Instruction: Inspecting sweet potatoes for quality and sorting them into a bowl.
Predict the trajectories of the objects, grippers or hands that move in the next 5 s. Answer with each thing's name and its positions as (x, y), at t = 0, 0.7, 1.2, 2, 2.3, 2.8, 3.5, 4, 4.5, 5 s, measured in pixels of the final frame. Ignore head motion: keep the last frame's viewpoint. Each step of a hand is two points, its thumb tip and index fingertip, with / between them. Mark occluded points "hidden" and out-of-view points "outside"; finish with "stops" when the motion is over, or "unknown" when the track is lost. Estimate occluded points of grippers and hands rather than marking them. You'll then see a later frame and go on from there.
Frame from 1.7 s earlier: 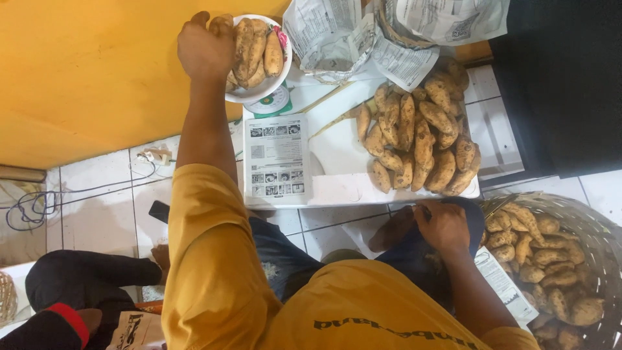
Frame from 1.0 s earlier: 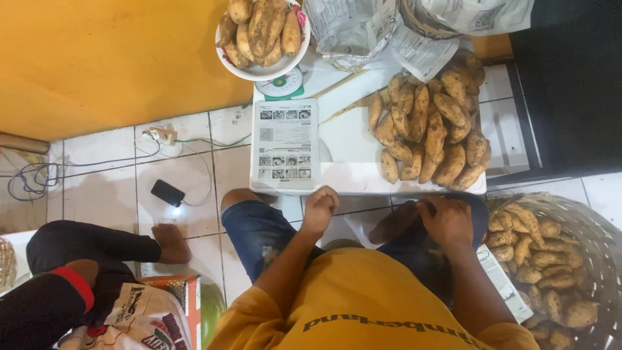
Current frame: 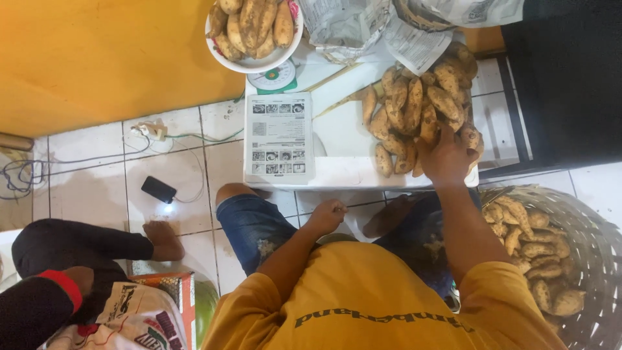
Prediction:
long tapered sweet potato: (420, 162) (411, 158) (363, 173) (370, 198) (372, 194) (370, 187) (375, 199) (368, 193) (357, 175) (356, 175)
left hand: (342, 211)/(345, 212) (350, 207)/(351, 205) (358, 179)/(363, 165) (362, 186)/(377, 195) (364, 185)/(374, 200) (357, 179)/(367, 199) (364, 187)/(382, 201) (356, 179)/(377, 185) (355, 175)/(350, 174) (343, 167)/(357, 177)
right hand: (418, 140)/(440, 125) (407, 170)/(419, 162) (373, 188)/(377, 177) (383, 156)/(369, 172) (388, 154)/(378, 170) (361, 180)/(360, 174) (384, 157)/(384, 174) (380, 160)/(373, 166) (375, 168)/(373, 165) (362, 181)/(372, 156)

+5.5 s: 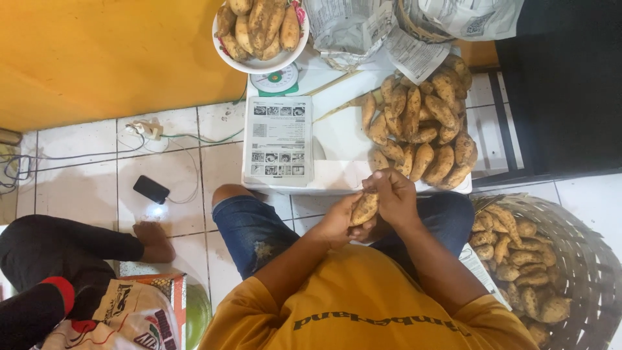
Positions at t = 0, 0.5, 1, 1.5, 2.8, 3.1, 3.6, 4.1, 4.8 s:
long tapered sweet potato: (365, 207) (378, 191) (350, 162) (260, 55) (278, 60) stops
left hand: (358, 188)/(374, 206) (376, 201)/(374, 196) (340, 187)/(343, 172) (271, 75)/(257, 60) (279, 74)/(266, 58) (279, 78)/(264, 56) (275, 96)/(244, 71) (285, 142)/(266, 129) (268, 72)/(254, 68)
right hand: (378, 171)/(371, 186) (396, 161)/(387, 174) (408, 181)/(413, 171) (429, 198)/(437, 190) (429, 198)/(434, 192) stops

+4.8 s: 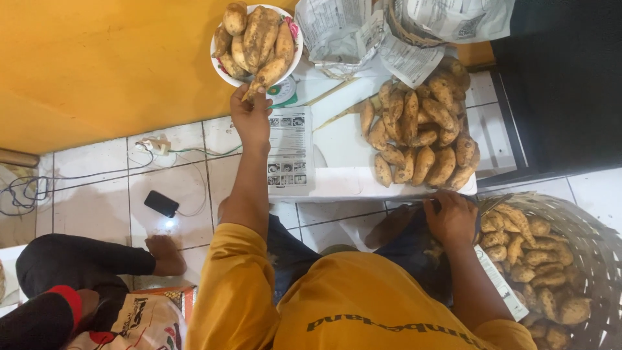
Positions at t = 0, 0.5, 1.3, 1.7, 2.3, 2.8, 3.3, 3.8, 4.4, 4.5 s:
long tapered sweet potato: (267, 77) (272, 85) (404, 181) (427, 149) (424, 148) (422, 153) stops
small pale sweet potato: (382, 170) (382, 170) (382, 170) (379, 170) (369, 171) (307, 139) (305, 128) (301, 122) (279, 70) (280, 70)
left hand: (261, 89)/(248, 86) (261, 105)/(254, 104) (387, 196)/(380, 185) (392, 198)/(388, 187) (369, 184)/(361, 173) (309, 151)/(299, 141) (308, 140)/(297, 129) (304, 134)/(293, 122) (280, 90)/(275, 74) (277, 87)/(274, 74)
right hand: (425, 203)/(431, 198) (425, 203)/(431, 198) (403, 174)/(409, 168) (414, 150)/(433, 151) (412, 168)/(437, 147) (416, 211)/(429, 193) (397, 215)/(399, 204) stops

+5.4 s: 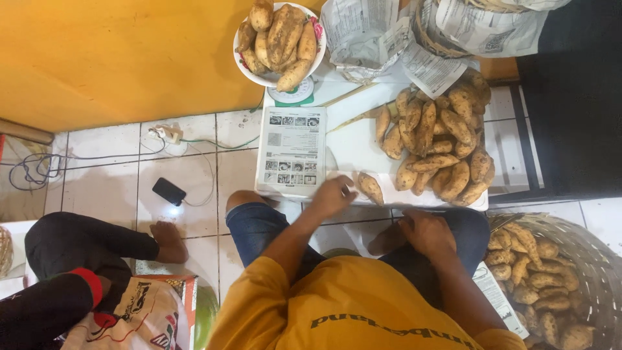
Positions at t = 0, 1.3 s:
small pointed sweet potato: (370, 188) (406, 159)
left hand: (353, 194)/(351, 186) (351, 211)/(351, 209)
right hand: (401, 222)/(406, 212) (398, 172)/(414, 149)

